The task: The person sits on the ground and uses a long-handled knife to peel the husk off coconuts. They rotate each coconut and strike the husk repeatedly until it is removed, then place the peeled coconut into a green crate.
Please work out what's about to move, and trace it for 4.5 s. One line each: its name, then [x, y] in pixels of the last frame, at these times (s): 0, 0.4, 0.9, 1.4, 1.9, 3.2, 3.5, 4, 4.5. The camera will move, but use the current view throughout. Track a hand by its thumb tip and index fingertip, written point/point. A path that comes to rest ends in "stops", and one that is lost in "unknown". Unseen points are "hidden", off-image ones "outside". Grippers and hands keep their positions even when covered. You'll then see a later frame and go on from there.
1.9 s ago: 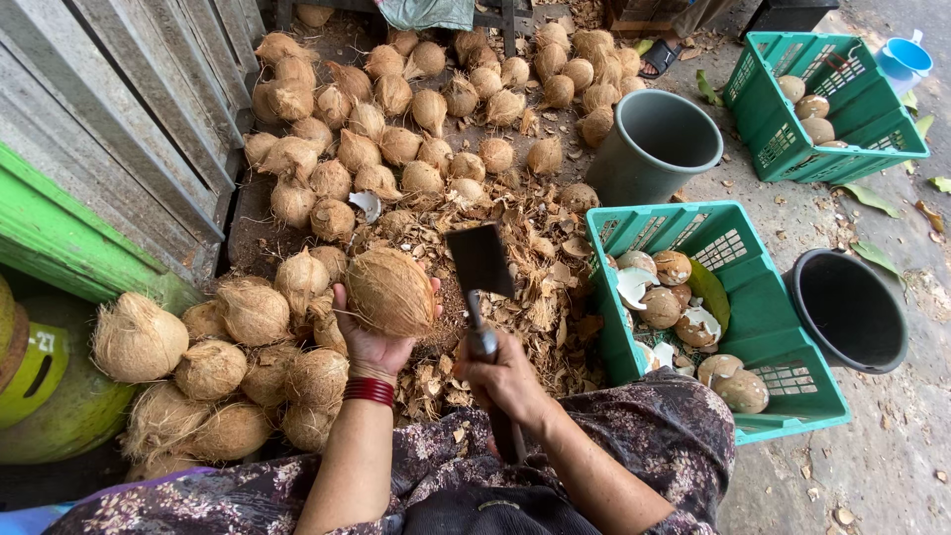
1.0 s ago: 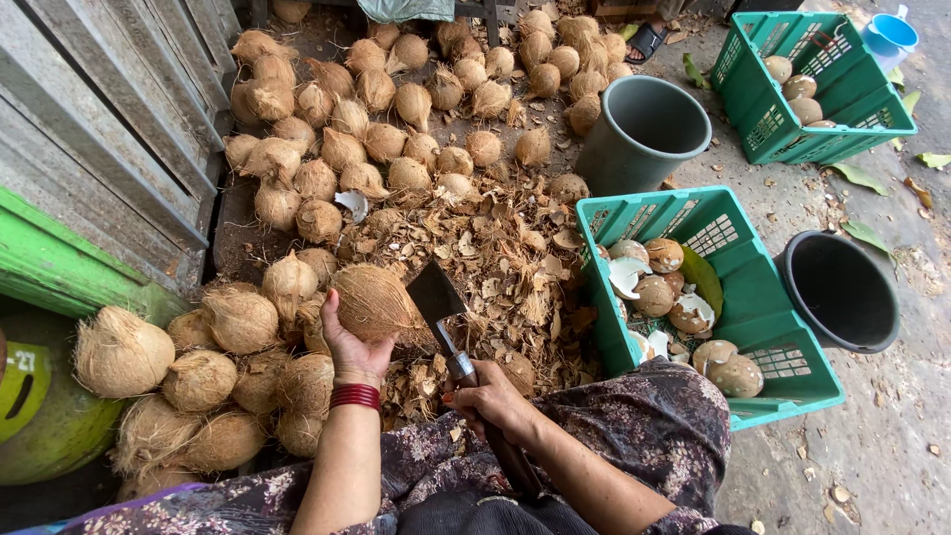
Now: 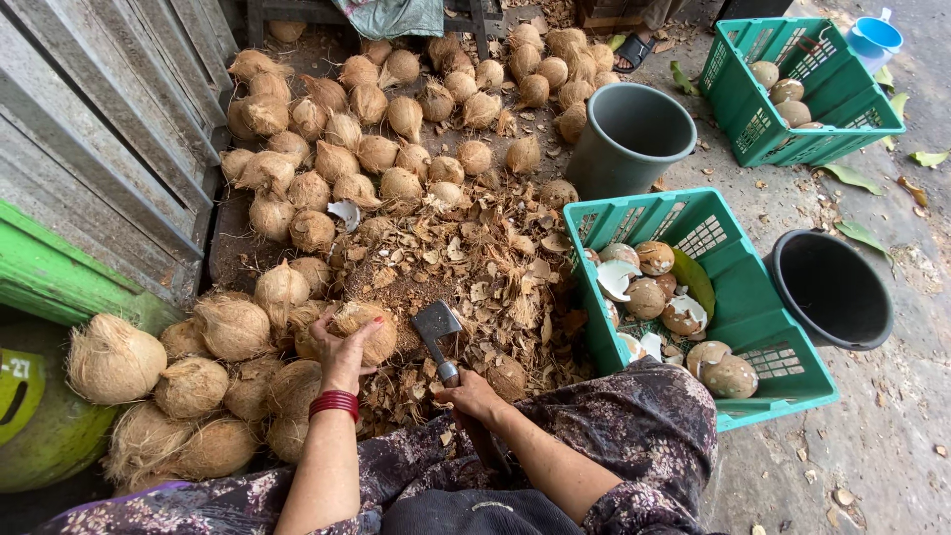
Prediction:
left hand: [377, 324]/[331, 316] [394, 328]/[343, 303] [392, 353]/[341, 307] [395, 343]/[337, 313] [394, 341]/[334, 314] [392, 345]/[348, 303] [394, 366]/[352, 309] [392, 373]/[358, 303] [395, 358]/[345, 306]
right hand: [437, 396]/[449, 386] [435, 395]/[444, 384] [437, 401]/[448, 380] [439, 397]/[449, 381] [440, 398]/[451, 379] [436, 390]/[462, 374] [433, 380]/[438, 368] [426, 401]/[429, 397] [424, 397]/[427, 391]

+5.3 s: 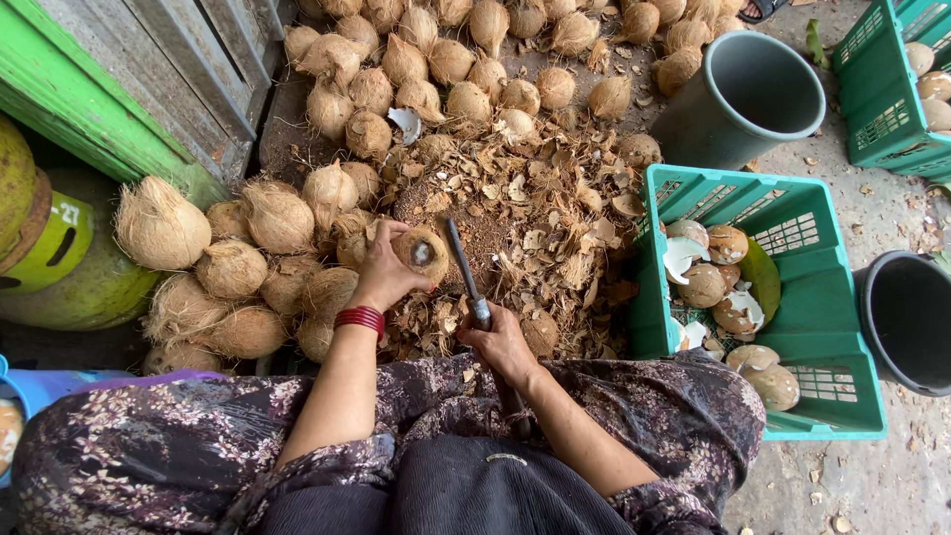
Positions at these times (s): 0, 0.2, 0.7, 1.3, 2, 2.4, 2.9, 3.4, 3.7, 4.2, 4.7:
brown husked coconut: [419, 256] [427, 252] [432, 249] [431, 251] [430, 247] [434, 247] [439, 249] [443, 257] [447, 249] [421, 259] [443, 257]
long-handled knife: [480, 312] [474, 309] [475, 315] [479, 311] [488, 297] [493, 297] [498, 293] [487, 300] [515, 282] [493, 309] [485, 303]
left hand: [441, 282]/[407, 223] [440, 288]/[425, 230] [451, 281]/[422, 229] [454, 281]/[419, 219] [444, 279]/[418, 219] [443, 279]/[422, 220] [446, 284]/[428, 225] [454, 290]/[435, 227] [451, 287]/[436, 226] [443, 287]/[402, 228] [458, 279]/[444, 224]
right hand: [465, 333]/[467, 329] [458, 332]/[462, 327] [461, 337]/[470, 331] [461, 339]/[470, 327] [466, 323]/[475, 319] [470, 319]/[483, 317] [470, 311]/[479, 306] [466, 312]/[476, 305] [488, 306]/[500, 303] [479, 325]/[485, 315] [471, 320]/[482, 313]

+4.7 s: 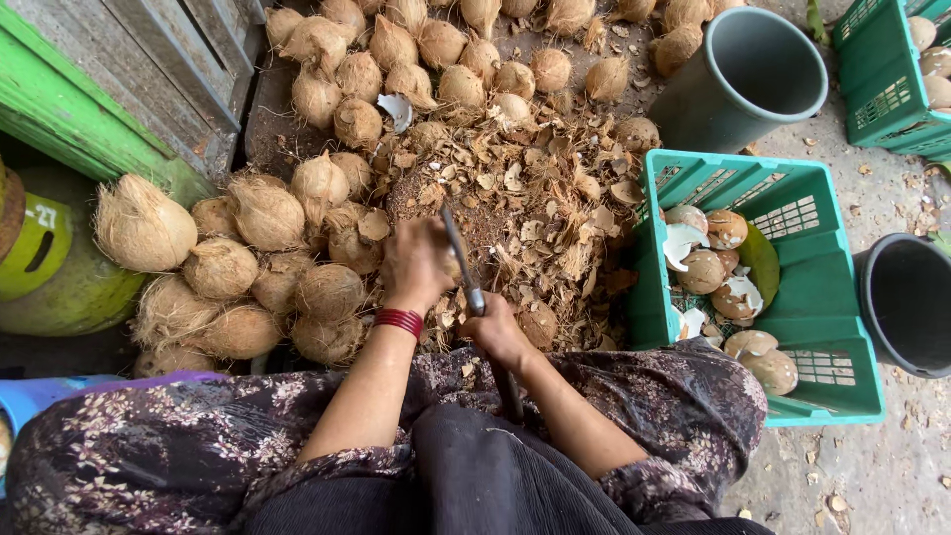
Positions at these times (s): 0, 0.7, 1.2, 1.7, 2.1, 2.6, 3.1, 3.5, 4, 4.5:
long-handled knife: [475, 303] [496, 291] [498, 287] [490, 303] [479, 306] [462, 304] [471, 305] [466, 298] [476, 301] [483, 292]
left hand: [448, 279]/[431, 223] [441, 283]/[432, 229] [444, 283]/[434, 232] [446, 284]/[433, 231] [440, 292]/[405, 232] [438, 284]/[408, 233] [441, 279]/[405, 226] [447, 286]/[415, 227] [439, 285]/[405, 228] [436, 282]/[414, 231]
right hand: [462, 321]/[473, 314] [481, 321]/[490, 319] [477, 321]/[485, 318] [465, 318]/[476, 313] [461, 325]/[469, 318] [448, 329]/[453, 319] [456, 326]/[458, 313] [453, 324]/[453, 312] [462, 324]/[471, 316] [462, 307]/[470, 306]

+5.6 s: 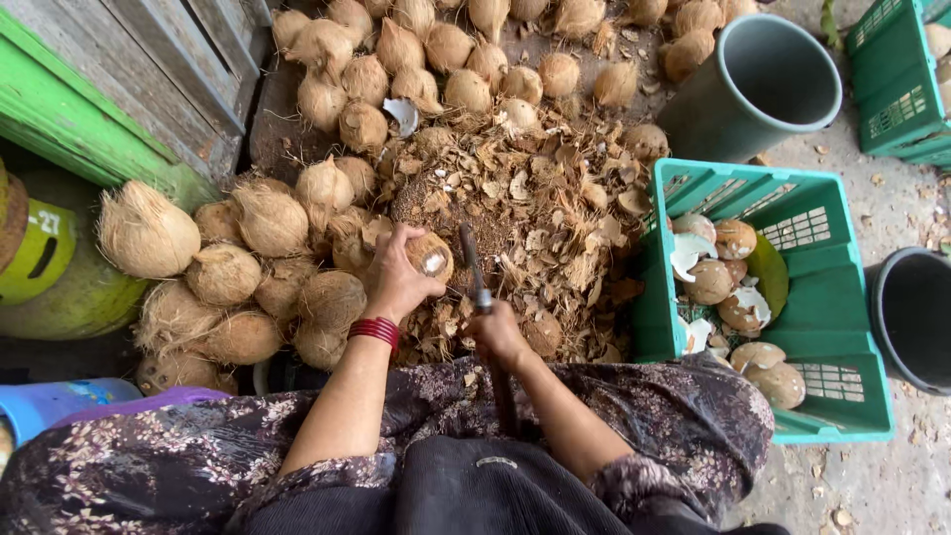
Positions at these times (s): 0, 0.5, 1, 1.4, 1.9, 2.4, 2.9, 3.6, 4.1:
right hand: [473, 329]/[465, 311] [458, 336]/[460, 327] [469, 334]/[475, 326] [475, 337]/[482, 331] [467, 346]/[472, 335] [469, 334]/[481, 331] [470, 327]/[479, 323] stops

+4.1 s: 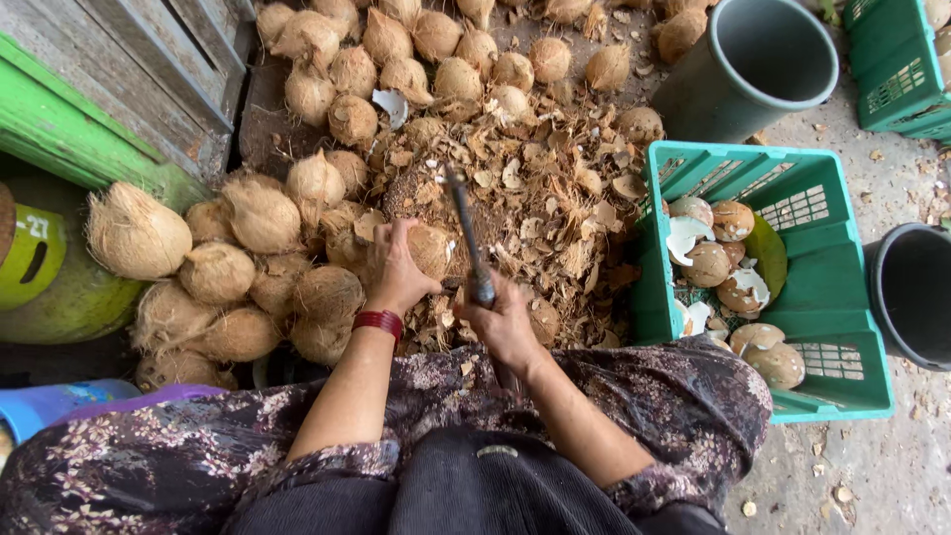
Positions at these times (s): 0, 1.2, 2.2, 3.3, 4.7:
left hand: [437, 289]/[412, 225] [446, 271]/[406, 214] [457, 279]/[437, 216] [437, 288]/[417, 218] [436, 283]/[411, 224]

